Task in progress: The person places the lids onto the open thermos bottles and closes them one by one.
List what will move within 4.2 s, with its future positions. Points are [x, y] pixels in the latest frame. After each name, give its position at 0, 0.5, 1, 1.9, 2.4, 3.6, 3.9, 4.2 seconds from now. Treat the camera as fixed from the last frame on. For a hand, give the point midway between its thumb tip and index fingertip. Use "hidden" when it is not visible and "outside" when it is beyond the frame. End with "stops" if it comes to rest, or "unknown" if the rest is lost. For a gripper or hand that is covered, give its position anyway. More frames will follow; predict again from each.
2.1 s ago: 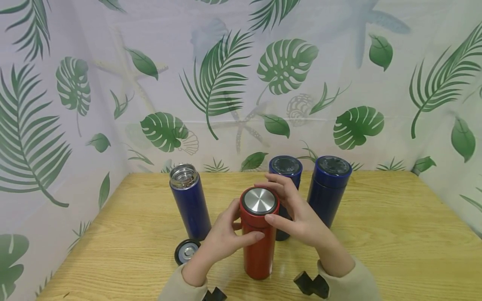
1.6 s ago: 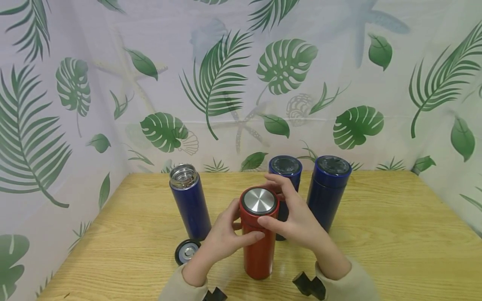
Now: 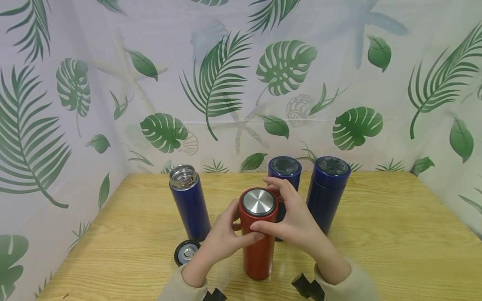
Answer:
right hand: [264, 197] [265, 198] [260, 200] [264, 196] [267, 195] [267, 193] [272, 191] [267, 198]

